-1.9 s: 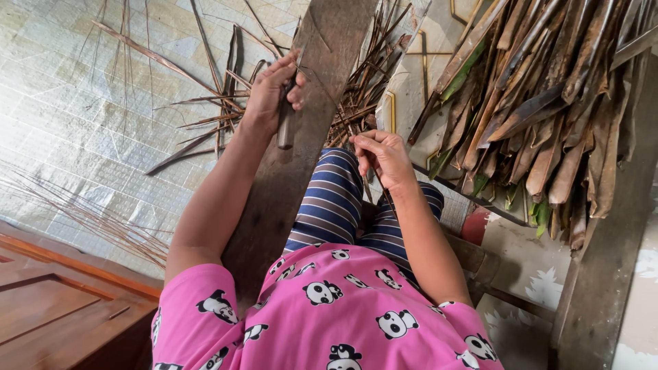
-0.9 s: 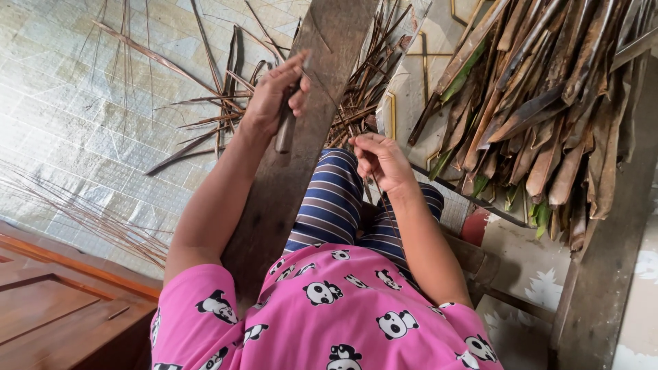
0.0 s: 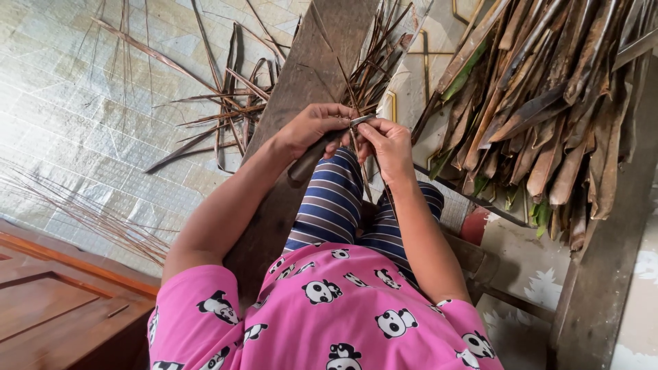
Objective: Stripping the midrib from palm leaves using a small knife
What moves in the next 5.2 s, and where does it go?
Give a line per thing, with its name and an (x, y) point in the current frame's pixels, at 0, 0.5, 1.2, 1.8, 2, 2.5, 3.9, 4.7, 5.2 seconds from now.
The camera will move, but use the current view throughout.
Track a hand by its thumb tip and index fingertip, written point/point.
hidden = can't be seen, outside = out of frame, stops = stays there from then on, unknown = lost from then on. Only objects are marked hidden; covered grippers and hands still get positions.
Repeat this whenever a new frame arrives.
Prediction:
small wooden-handled knife: (328, 141) (326, 136) (294, 110) (327, 139) (324, 138) (306, 115) (293, 105) (317, 127) (296, 106)
left hand: (349, 123)/(356, 116) (344, 115)/(350, 112) (305, 73)/(319, 68) (350, 115)/(355, 109) (346, 113)/(351, 109) (319, 86)/(321, 85) (297, 71)/(309, 68) (337, 102)/(343, 96) (302, 71)/(311, 56)
right hand: (358, 127)/(357, 129) (357, 131)/(356, 134) (356, 133)/(352, 134) (363, 116)/(362, 114) (360, 120)/(359, 116) (355, 128)/(355, 125) (364, 130)/(364, 122) (359, 121)/(358, 118) (363, 134)/(361, 130)

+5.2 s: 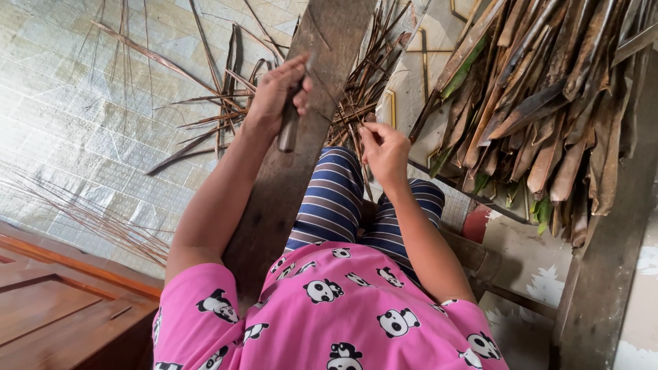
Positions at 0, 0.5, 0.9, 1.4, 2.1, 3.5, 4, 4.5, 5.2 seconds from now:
small wooden-handled knife: (294, 105) (324, 133) (295, 107) (325, 132) (295, 108) (292, 104) (287, 98) (290, 98) (231, 42)
thin palm leaf midrib: (356, 121) (357, 123) (352, 132) (357, 127) (357, 130) (350, 141) (344, 138) (358, 152) (340, 138)
left hand: (299, 69)/(308, 55) (343, 114)/(349, 109) (304, 75)/(310, 66) (345, 115)/(350, 111) (304, 73)/(316, 60) (306, 74)/(312, 73) (299, 68)/(304, 69) (302, 69)/(309, 67) (245, 6)/(250, 17)
right hand: (361, 131)/(358, 128) (357, 121)/(354, 124) (355, 139)/(354, 139) (354, 126)/(354, 127) (361, 138)/(355, 138) (362, 160)/(357, 162) (388, 204)/(382, 208) (412, 241)/(405, 245) (414, 245)/(408, 248)

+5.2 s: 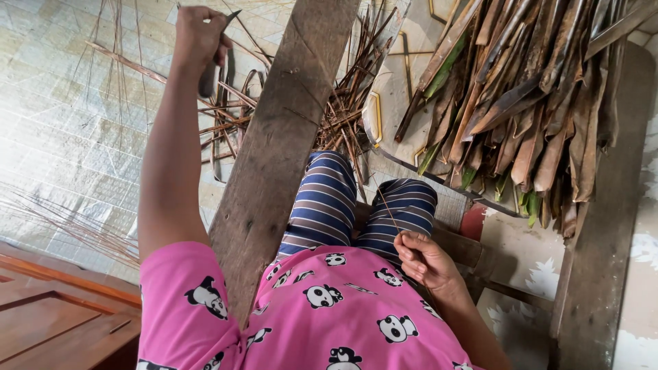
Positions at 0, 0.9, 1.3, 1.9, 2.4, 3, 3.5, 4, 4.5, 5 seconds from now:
small wooden-handled knife: (214, 51) (182, 63) (168, 74) (269, 105) (316, 150) (310, 151) (318, 157) (319, 155) (310, 151) (298, 135)
thin palm leaf midrib: (324, 139) (335, 155) (342, 164) (364, 143) (348, 137) (342, 134) (340, 139) (340, 138) (336, 146) (333, 141)
left hand: (226, 16)/(231, 26) (214, 65)/(208, 60) (248, 64)/(212, 55) (290, 63)/(305, 64) (330, 134)/(345, 122) (324, 128)/(335, 116) (335, 138)/(337, 137) (337, 138)/(336, 140) (329, 132)/(328, 138) (314, 113)/(314, 116)
right hand: (403, 240)/(397, 243) (384, 221)/(375, 220) (377, 213)/(370, 212) (381, 175)/(373, 173) (350, 147)/(343, 143) (350, 152)/(346, 149) (346, 148)/(339, 150) (343, 143)/(340, 153) (343, 156)/(338, 163) (343, 161)/(338, 167)

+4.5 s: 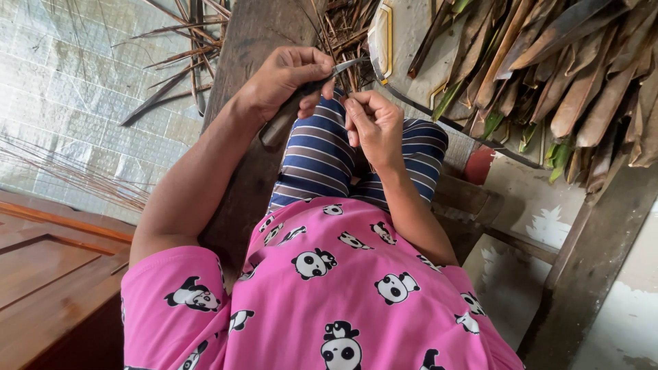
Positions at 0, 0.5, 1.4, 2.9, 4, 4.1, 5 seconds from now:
small wooden-handled knife: (306, 95) (291, 71) (302, 83) (290, 75) (306, 92) (305, 89) (310, 95)
thin palm leaf midrib: (340, 86) (335, 80) (339, 76) (338, 64) (338, 62) (338, 63) (344, 67)
left hand: (331, 67)/(330, 75) (311, 39)/(311, 44) (323, 58)/(327, 62) (311, 41)/(308, 48) (331, 62)/(333, 66) (329, 60)/(331, 67) (334, 70)/(340, 69)
right hand: (348, 100)/(342, 110) (349, 107)/(341, 115) (346, 88)/(342, 97) (347, 99)/(347, 93) (345, 76)/(346, 67) (344, 79)/(346, 69) (348, 80)/(348, 74)

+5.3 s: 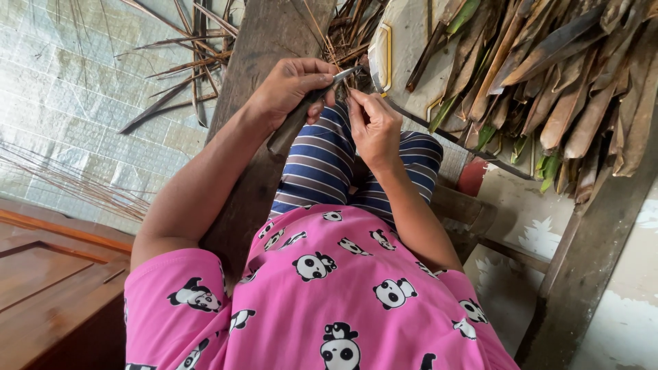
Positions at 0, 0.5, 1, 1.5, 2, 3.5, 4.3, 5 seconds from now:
small wooden-handled knife: (308, 104) (276, 61) (312, 104) (286, 62) (298, 86) (301, 92) (324, 112) (304, 87)
left hand: (333, 77)/(337, 79) (280, 25)/(293, 7) (337, 83)/(341, 84) (290, 28)/(300, 12) (318, 59)/(324, 57) (323, 67)/(323, 70) (344, 89)/(345, 84) (319, 58)/(326, 65)
right hand: (349, 97)/(349, 88) (353, 114)/(352, 107) (351, 100)/(348, 97) (351, 111)/(346, 112) (351, 111)/(343, 110) (350, 111)/(343, 118) (354, 93)/(354, 91) (354, 103)/(352, 100)

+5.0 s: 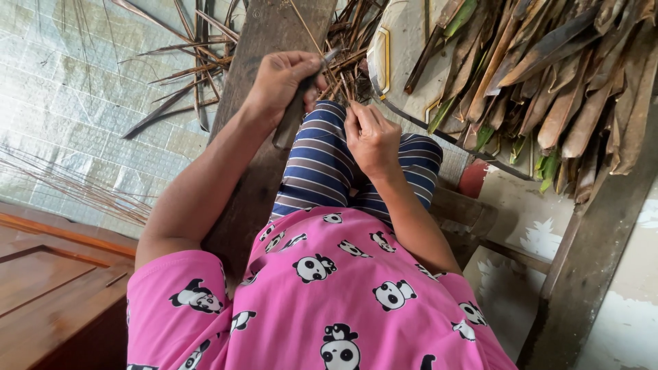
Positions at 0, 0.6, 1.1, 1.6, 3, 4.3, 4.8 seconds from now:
small wooden-handled knife: (303, 90) (318, 110) (306, 100) (312, 113) (306, 95) (295, 79) (319, 115)
left hand: (318, 62)/(324, 69) (339, 89)/(349, 88) (322, 76)/(329, 80) (332, 87)/(346, 83) (326, 70)/(329, 73) (309, 51)/(316, 55) (344, 90)/(351, 93)
right hand: (352, 106)/(351, 103) (355, 93)/(351, 96) (352, 101)/(352, 96) (358, 98)/(357, 91) (354, 109)/(347, 113) (359, 115)/(352, 119) (360, 99)/(352, 105)

